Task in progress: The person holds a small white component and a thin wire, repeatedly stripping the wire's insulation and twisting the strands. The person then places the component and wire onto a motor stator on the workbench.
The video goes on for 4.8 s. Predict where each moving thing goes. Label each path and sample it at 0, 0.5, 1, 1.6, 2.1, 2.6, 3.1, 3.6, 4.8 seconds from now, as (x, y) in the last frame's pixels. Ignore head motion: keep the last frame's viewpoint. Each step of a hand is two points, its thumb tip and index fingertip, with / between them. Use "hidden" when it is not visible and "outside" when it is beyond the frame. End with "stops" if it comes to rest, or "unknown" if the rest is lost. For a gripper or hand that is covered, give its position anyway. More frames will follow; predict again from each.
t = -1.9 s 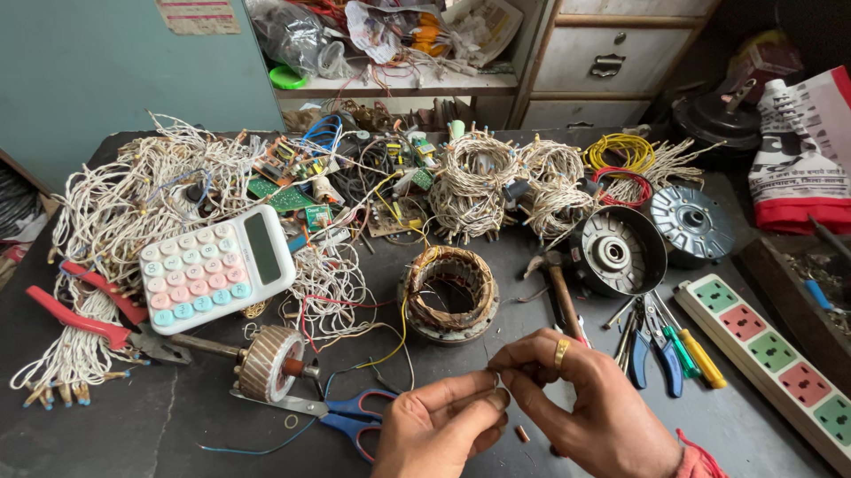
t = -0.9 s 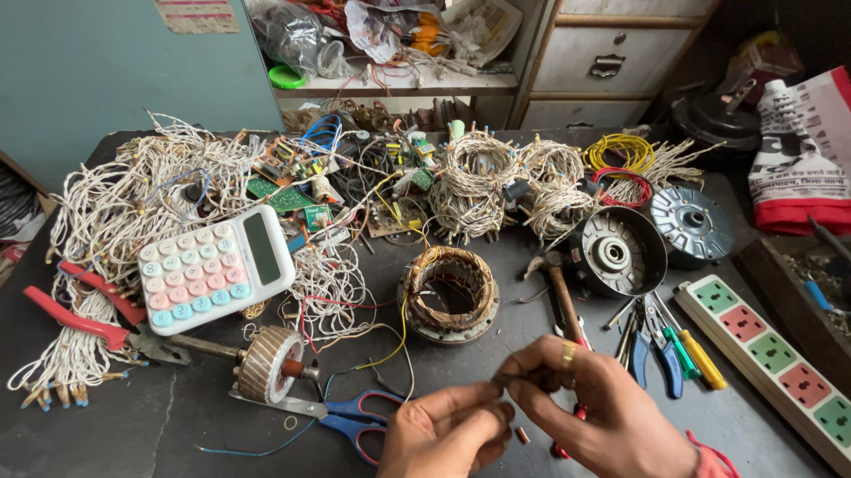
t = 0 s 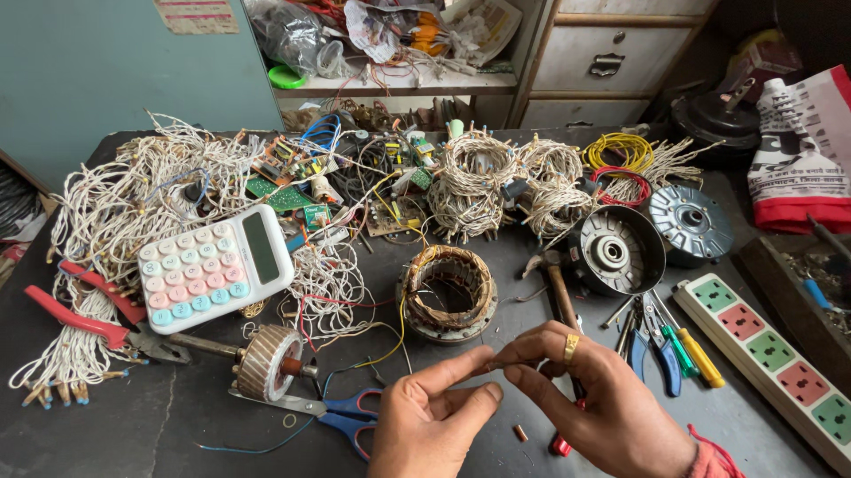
small dark metal blade: (495, 364) (489, 365) (496, 370) (491, 372) (532, 346) (519, 353) (491, 369) (496, 378) (490, 386)
thin wire with bare tip: (493, 376) (489, 377) (495, 380) (497, 382) (505, 351) (489, 362) (494, 378) (493, 382) (484, 407)
left hand: (496, 391)/(491, 348) (494, 391)/(486, 347) (500, 404)/(496, 358) (501, 409)/(497, 350) (505, 401)/(492, 349) (495, 382)/(478, 347) (494, 397)/(494, 376) (498, 418)/(495, 372) (491, 434)/(502, 386)
right hand: (518, 382)/(505, 364) (516, 379)/(504, 365) (521, 391)/(506, 373) (526, 395)/(505, 373) (555, 368)/(545, 347) (540, 374)/(538, 350) (513, 388)/(504, 369) (503, 392)/(495, 373) (508, 403)/(491, 379)

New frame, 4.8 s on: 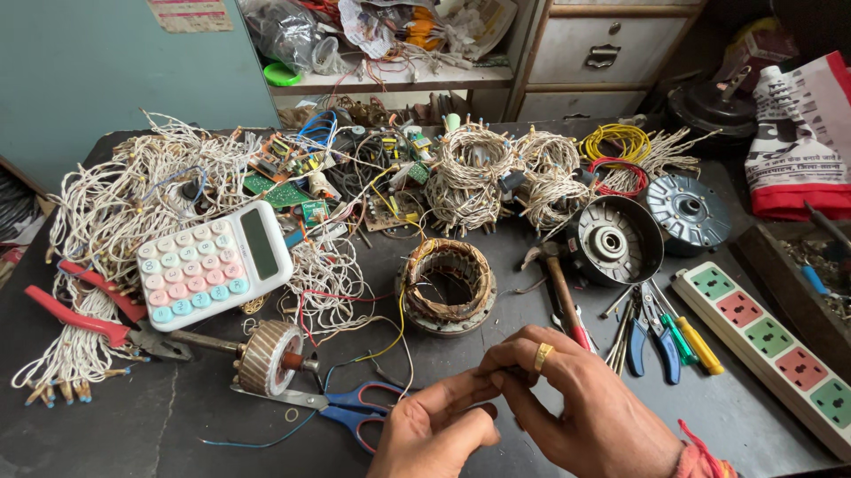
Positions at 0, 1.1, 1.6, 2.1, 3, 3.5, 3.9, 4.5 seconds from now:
small dark metal blade: (489, 377) (484, 360) (493, 366) (512, 350) (507, 366) (521, 351) (506, 356) (512, 357)
thin wire with bare tip: (484, 398) (485, 376) (498, 375) (483, 372) (495, 383) (497, 368) (493, 372) (497, 379)
left hand: (491, 424)/(501, 378) (506, 425)/(501, 358) (496, 436)/(496, 375) (475, 409)/(461, 355) (480, 410)/(484, 368) (471, 396)/(478, 344) (475, 396)/(484, 350) (478, 387)/(495, 354)
right hand: (507, 393)/(490, 370) (501, 372)/(488, 353) (511, 384)/(501, 362) (518, 372)/(517, 355) (510, 385)/(511, 372) (526, 368)/(525, 357) (509, 372)/(508, 361) (520, 372)/(517, 358)

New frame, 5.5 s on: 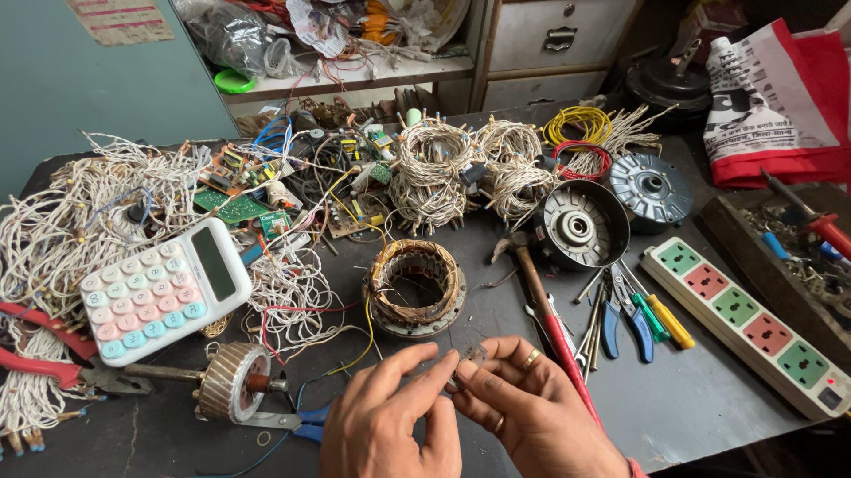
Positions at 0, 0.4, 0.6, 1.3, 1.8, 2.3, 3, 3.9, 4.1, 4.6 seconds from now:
small dark metal blade: (475, 356) (476, 359) (480, 364) (461, 355) (460, 367) (479, 330) (448, 369) (471, 343) (461, 351) (460, 357)
thin wire with bare tip: (456, 378) (459, 378) (465, 386) (458, 363) (458, 374) (453, 348) (462, 377) (453, 362) (454, 369) (452, 372)
left hand: (432, 394)/(450, 352) (434, 399)/(455, 359) (430, 403)/(456, 366) (439, 394)/(458, 364) (435, 408)/(454, 373) (416, 383)/(449, 365) (390, 369)/(463, 371) (367, 338)/(440, 358) (360, 339)/(439, 366) (363, 351)/(440, 369)
right hand: (479, 369)/(480, 354) (479, 374)/(484, 363) (482, 382)/(489, 365) (472, 372)/(466, 354) (470, 387)/(459, 370) (496, 350)/(489, 332) (472, 387)/(455, 369) (476, 362)/(477, 354) (463, 368)/(464, 358) (463, 371)/(463, 362)

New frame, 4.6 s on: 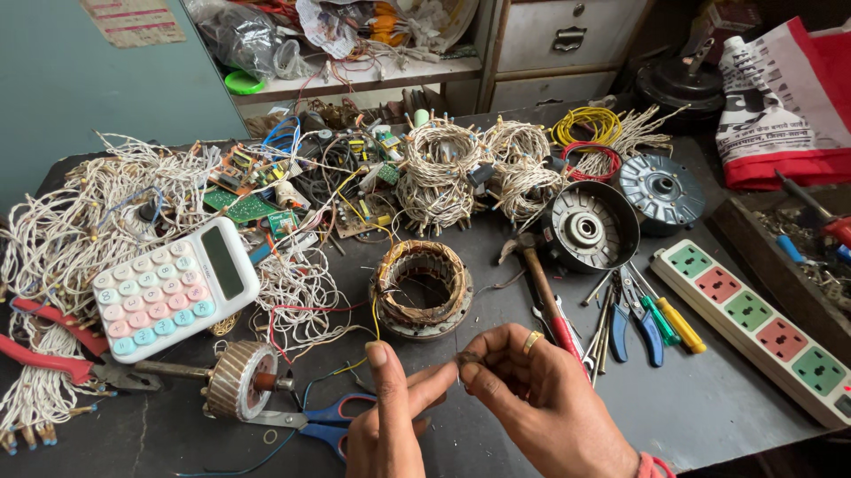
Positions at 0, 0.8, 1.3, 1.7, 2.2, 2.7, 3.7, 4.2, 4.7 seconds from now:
small dark metal blade: (465, 360) (505, 338) (465, 361) (466, 369) (480, 350) (463, 363) (460, 361) (460, 371) (463, 357)
left hand: (369, 352)/(446, 371) (341, 352)/(421, 378) (383, 352)/(449, 357) (335, 345)/(441, 361) (336, 346)/(429, 368) (332, 349)/(438, 365) (327, 346)/(440, 370) (314, 354)/(445, 369) (324, 347)/(440, 370)
right hand: (468, 374)/(468, 364) (511, 358)/(511, 342) (467, 376)/(466, 370) (463, 386)/(467, 376) (479, 367)/(483, 351) (465, 382)/(460, 364) (463, 378)/(459, 364) (467, 384)/(462, 368) (466, 374)/(465, 364)

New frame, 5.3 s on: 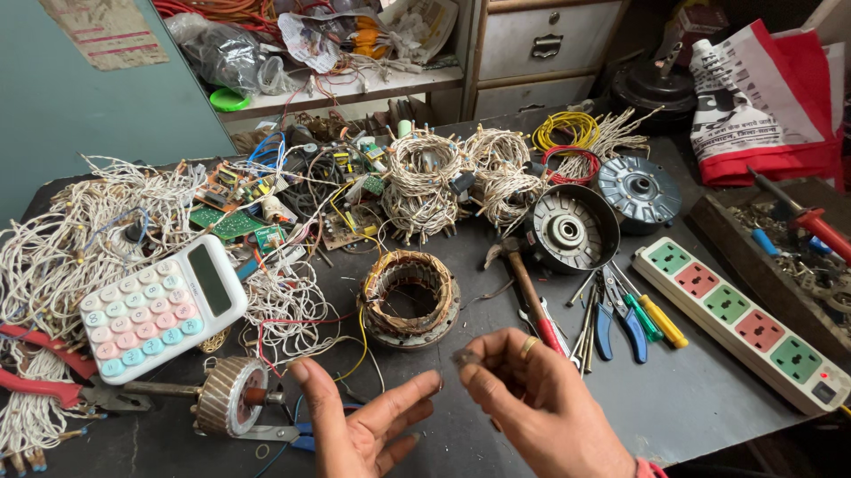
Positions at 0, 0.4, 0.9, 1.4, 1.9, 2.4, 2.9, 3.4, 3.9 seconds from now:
small dark metal blade: (465, 358) (448, 368) (459, 358) (441, 384) (475, 351) (460, 371) (458, 366) (450, 368) (449, 372)
left hand: (302, 362)/(431, 380) (296, 366)/(431, 381) (288, 366)/(432, 381) (286, 369)/(441, 375) (429, 389)/(434, 397) (433, 391)/(437, 391) (425, 384)/(434, 381) (422, 387)/(428, 377) (414, 386)/(427, 385)
right hand: (466, 376)/(463, 361) (450, 385)/(448, 371) (462, 372)/(468, 361) (448, 398)/(445, 385) (474, 364)/(477, 359) (461, 387)/(458, 372) (463, 384)/(457, 365) (454, 385)/(448, 373) (454, 387)/(446, 376)

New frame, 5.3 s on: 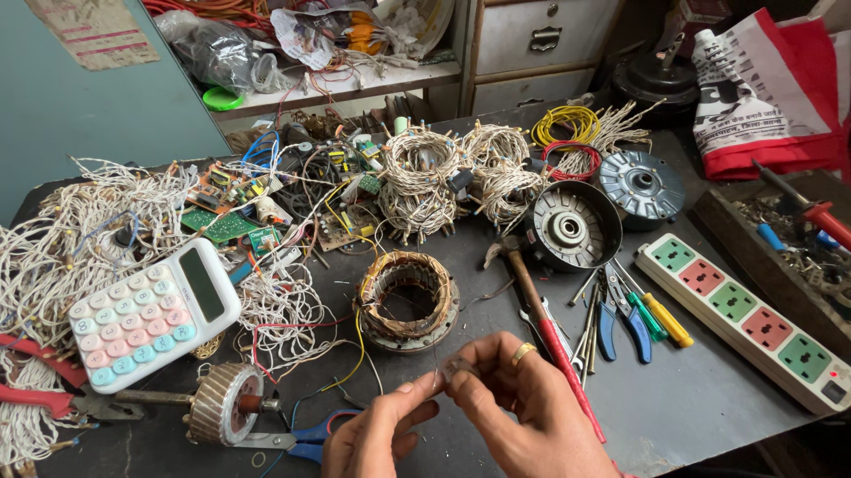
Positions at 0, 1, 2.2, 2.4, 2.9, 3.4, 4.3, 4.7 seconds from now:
small dark metal blade: (456, 368) (453, 369) (452, 373) (452, 373) (456, 382) (457, 368) (480, 345) (465, 371)
left hand: (401, 374)/(427, 378) (407, 378)/(424, 378) (424, 389)/(425, 372) (422, 393)/(426, 376) (421, 401)/(433, 384) (387, 392)/(419, 374) (365, 373)/(433, 380) (384, 366)/(438, 379)
right hand: (459, 381)/(456, 373) (451, 385)/(455, 375) (449, 390)/(453, 380) (450, 392)/(453, 377) (455, 400)/(459, 385) (461, 390)/(459, 370) (485, 369)/(479, 346) (470, 389)/(467, 369)

